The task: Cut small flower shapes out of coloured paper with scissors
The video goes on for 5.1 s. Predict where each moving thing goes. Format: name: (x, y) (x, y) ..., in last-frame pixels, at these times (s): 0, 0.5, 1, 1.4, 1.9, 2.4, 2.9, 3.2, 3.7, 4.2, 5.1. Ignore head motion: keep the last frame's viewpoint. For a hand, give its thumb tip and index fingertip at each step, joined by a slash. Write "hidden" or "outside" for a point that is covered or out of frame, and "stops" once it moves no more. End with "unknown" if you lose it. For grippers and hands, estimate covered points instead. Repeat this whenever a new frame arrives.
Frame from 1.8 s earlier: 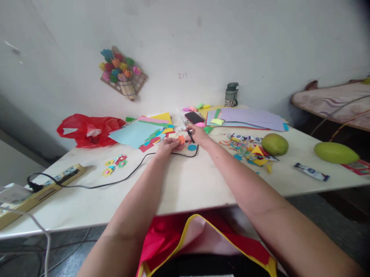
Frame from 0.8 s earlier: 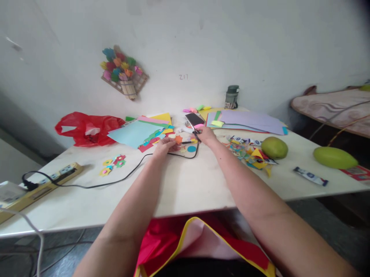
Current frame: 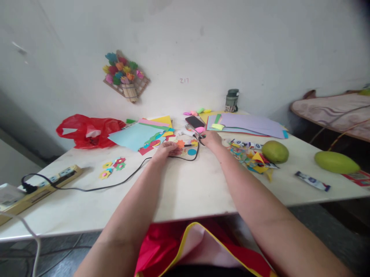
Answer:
black-handled scissors: (198, 135) (202, 140) (207, 145) stops
orange paper flower: (180, 144) (175, 139) (173, 140) (174, 140) (174, 140) (181, 141) (183, 142) (186, 135) (194, 138) (194, 141) hidden
pale yellow paper flower: (183, 152) (183, 152) (183, 152) (183, 152) (183, 152) (184, 145) (179, 143) stops
left hand: (179, 145)/(177, 147) (176, 140)/(173, 142) (173, 141)/(170, 142) (173, 141)/(171, 142) (173, 142)/(171, 142) (177, 143)/(176, 143) (181, 146)/(180, 147) (181, 144)/(179, 144) (178, 141)/(173, 138) (175, 138)/(171, 142) (179, 142)/(173, 143)
right hand: (197, 138)/(200, 136) (204, 142)/(205, 138) (197, 140)/(196, 139) (187, 155)/(185, 151) (187, 150)/(186, 152) (188, 143)/(187, 145) (185, 140)/(186, 142) (188, 136)/(190, 137) (196, 138)/(197, 144) (194, 137)/(197, 141) (193, 151)/(193, 150)

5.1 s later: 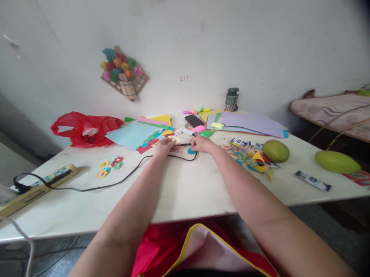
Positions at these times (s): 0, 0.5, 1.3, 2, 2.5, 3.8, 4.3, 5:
blue paper circle: (191, 152) (187, 144) (184, 144) (185, 143) (183, 145) (183, 144) (176, 139) (178, 141)
right hand: (193, 150)/(192, 149) (187, 143)/(187, 140) (185, 142)/(186, 142) (183, 136)/(185, 141) (181, 142)/(186, 144) (182, 142)/(185, 143) (183, 139)/(181, 141) (187, 148)/(191, 148)

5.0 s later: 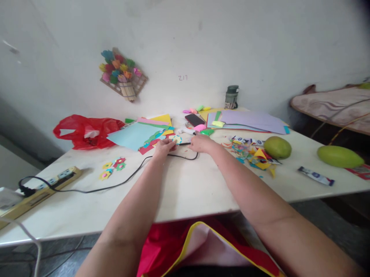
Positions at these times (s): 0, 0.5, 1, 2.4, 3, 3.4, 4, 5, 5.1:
pale yellow paper flower: (178, 139) (181, 144) (179, 142) (179, 145) (180, 146) (168, 139) (173, 140) (179, 148) (179, 148)
blue paper circle: (179, 140) (182, 145) (180, 143) (180, 147) (180, 147) (169, 140) (175, 140) (180, 149) (180, 148)
black pen: (184, 144) (184, 144) (184, 144) (184, 144) (184, 144) (184, 144) (183, 121) (192, 135) (190, 137)
left hand: (178, 140)/(174, 144) (182, 145)/(177, 148) (180, 143)/(174, 146) (181, 146)/(175, 147) (181, 146)/(175, 147) (171, 137)/(165, 140) (176, 140)/(170, 143) (177, 148)/(176, 148) (177, 147)/(177, 148)
right hand: (188, 147)/(192, 147) (183, 143)/(184, 144) (190, 136)/(190, 138) (182, 143)/(183, 145) (212, 123)/(210, 123) (201, 125)/(200, 128) (188, 135)/(188, 134) (185, 137)/(183, 137) (183, 139)/(181, 139)

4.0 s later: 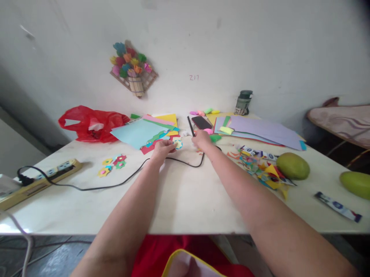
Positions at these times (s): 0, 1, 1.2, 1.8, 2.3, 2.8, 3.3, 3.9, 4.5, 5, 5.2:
pale yellow paper flower: (177, 143) (182, 151) (182, 151) (180, 149) hidden hidden hidden hidden hidden hidden hidden
blue paper circle: (179, 144) (183, 152) (184, 152) hidden hidden hidden hidden hidden hidden hidden hidden
black pen: (191, 127) (199, 144) (197, 146) (190, 150) (190, 149) (197, 141) (196, 140) (195, 139) (195, 133) (193, 136) (194, 136)
left hand: (180, 144)/(174, 146) (180, 151)/(179, 151) (180, 151)/(180, 151) (179, 150)/(179, 143) (182, 160)/(187, 163) (189, 161)/(186, 160) (186, 158)/(187, 154) stops
right hand: (194, 139)/(193, 138) (190, 141)/(188, 141) (187, 143)/(185, 143) (185, 147)/(183, 146) (186, 147)/(184, 147) (189, 139)/(187, 143) (186, 143)/(185, 144) (186, 143)/(186, 145) (186, 139)/(185, 142) (184, 142)/(184, 144) (185, 141)/(185, 143)

